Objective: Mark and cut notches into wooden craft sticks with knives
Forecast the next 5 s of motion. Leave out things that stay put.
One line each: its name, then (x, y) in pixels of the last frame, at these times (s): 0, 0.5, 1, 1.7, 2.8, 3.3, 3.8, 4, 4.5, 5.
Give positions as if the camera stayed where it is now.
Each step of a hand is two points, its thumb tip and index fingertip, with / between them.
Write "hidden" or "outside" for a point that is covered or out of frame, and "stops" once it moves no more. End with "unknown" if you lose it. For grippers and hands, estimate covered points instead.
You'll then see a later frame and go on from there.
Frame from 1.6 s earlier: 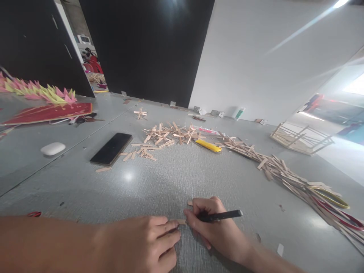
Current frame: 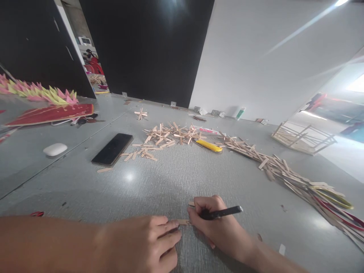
black pen: (220, 213) (220, 212) (220, 211) (221, 209) (222, 196) (223, 206) (226, 219) (223, 218) stops
marked wooden craft stick: (185, 222) (187, 222) (187, 222) (188, 223) (190, 229) (185, 231) (189, 228) stops
left hand: (169, 259)/(169, 253) (169, 259)/(168, 252) (168, 260)/(168, 253) (171, 259)/(168, 253) (175, 221)/(176, 227) (171, 224)/(184, 225) (179, 252)/(187, 244) (175, 252)/(186, 244) stops
right hand: (186, 209)/(205, 222) (187, 209)/(206, 222) (188, 210)/(206, 223) (187, 207)/(203, 223) (194, 196)/(208, 210) (188, 209)/(202, 216) (188, 215)/(206, 224) (187, 212)/(205, 226) (185, 217)/(205, 227) (185, 220)/(205, 228)

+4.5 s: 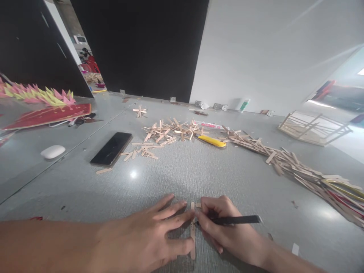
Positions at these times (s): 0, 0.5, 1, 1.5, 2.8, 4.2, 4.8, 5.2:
black pen: (229, 221) (229, 222) (230, 220) (231, 216) (231, 215) (226, 234) stops
marked wooden craft stick: (193, 229) (193, 230) (193, 229) (183, 234) (177, 225) (186, 229) stops
left hand: (178, 254)/(190, 248) (178, 254)/(190, 247) (179, 257)/(191, 249) (172, 227)/(189, 224) (172, 244)/(166, 232) (175, 226)/(173, 234) (157, 223)/(184, 234) (157, 220)/(178, 236)
right hand: (189, 218)/(210, 229) (189, 222)/(211, 229) (190, 215)/(211, 225) (190, 212)/(212, 223) (191, 211)/(211, 220) (186, 220)/(203, 238) (186, 219)/(204, 239) (185, 221)/(204, 239)

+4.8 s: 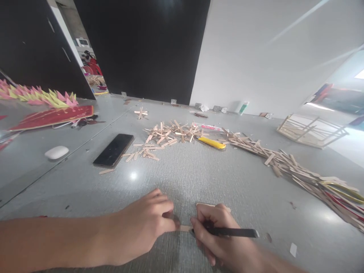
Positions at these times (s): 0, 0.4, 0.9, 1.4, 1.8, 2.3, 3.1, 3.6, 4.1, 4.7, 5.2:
black pen: (225, 231) (225, 232) (224, 231) (224, 231) (224, 231) (223, 231) (235, 202) (228, 225) stops
left hand: (158, 223)/(185, 234) (158, 220)/(180, 236) (160, 218)/(174, 237) (161, 217)/(178, 235) (162, 215)/(179, 234) (163, 216)/(176, 236) (180, 240)/(179, 233) (178, 227)/(173, 233) (179, 230)/(186, 232) (179, 229)/(184, 235) (180, 229)/(182, 234)
right hand: (187, 218)/(204, 238) (186, 221)/(205, 238) (187, 218)/(204, 237) (186, 218)/(204, 237) (187, 219)/(205, 238) (185, 223)/(207, 238) (201, 196)/(210, 209) (189, 219)/(209, 232) (190, 219)/(210, 235) stops

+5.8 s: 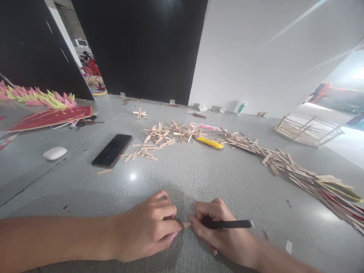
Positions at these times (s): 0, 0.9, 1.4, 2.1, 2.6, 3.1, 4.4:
black pen: (223, 224) (225, 196) (226, 224) (222, 225) (223, 226) (222, 226) (223, 222)
marked wooden craft stick: (187, 225) (193, 232) (187, 227) stops
left hand: (177, 226)/(180, 233) (176, 228)/(183, 230) (176, 223)/(172, 232) (176, 227)/(179, 232) (172, 224)/(174, 231) (170, 224)/(175, 230) (173, 225)/(172, 232)
right hand: (186, 216)/(207, 232) (197, 191)/(211, 206) (187, 218)/(205, 231) (188, 220)/(203, 232) (188, 219)/(204, 232) (187, 219)/(207, 233) (186, 216)/(206, 230)

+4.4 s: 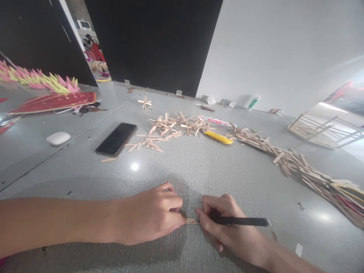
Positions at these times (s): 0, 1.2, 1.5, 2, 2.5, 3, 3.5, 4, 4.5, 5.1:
black pen: (233, 221) (233, 220) (232, 219) (232, 220) (229, 215) (226, 214) stops
right hand: (193, 211)/(213, 227) (193, 212)/(213, 227) (193, 212)/(214, 228) (191, 213)/(214, 228) (188, 212)/(210, 224) (189, 209)/(209, 222) (191, 210)/(210, 223) (193, 208)/(213, 224) (194, 209)/(213, 224) (188, 206)/(206, 224)

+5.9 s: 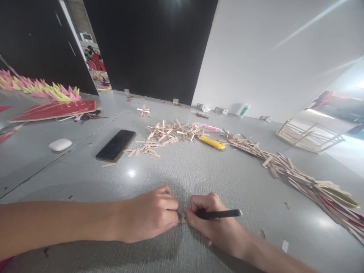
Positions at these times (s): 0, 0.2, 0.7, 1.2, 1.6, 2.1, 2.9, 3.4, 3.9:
black pen: (216, 215) (216, 214) (217, 214) (216, 211) (215, 212) (216, 212) (216, 212) (218, 213) (233, 217)
left hand: (176, 217)/(174, 228) (176, 218)/(175, 227) (176, 218)/(175, 228) (177, 219)/(171, 229) (176, 217)/(172, 229) (177, 218)/(171, 228) (177, 219)/(172, 228) (177, 218)/(173, 228) (179, 244)/(178, 240)
right hand: (184, 211)/(203, 223) (184, 209)/(203, 222) (184, 210)/(204, 222) (183, 206)/(198, 220) (184, 208)/(202, 222) (183, 206)/(200, 221) (184, 208)/(203, 221) (185, 206)/(201, 221) (193, 196)/(200, 211)

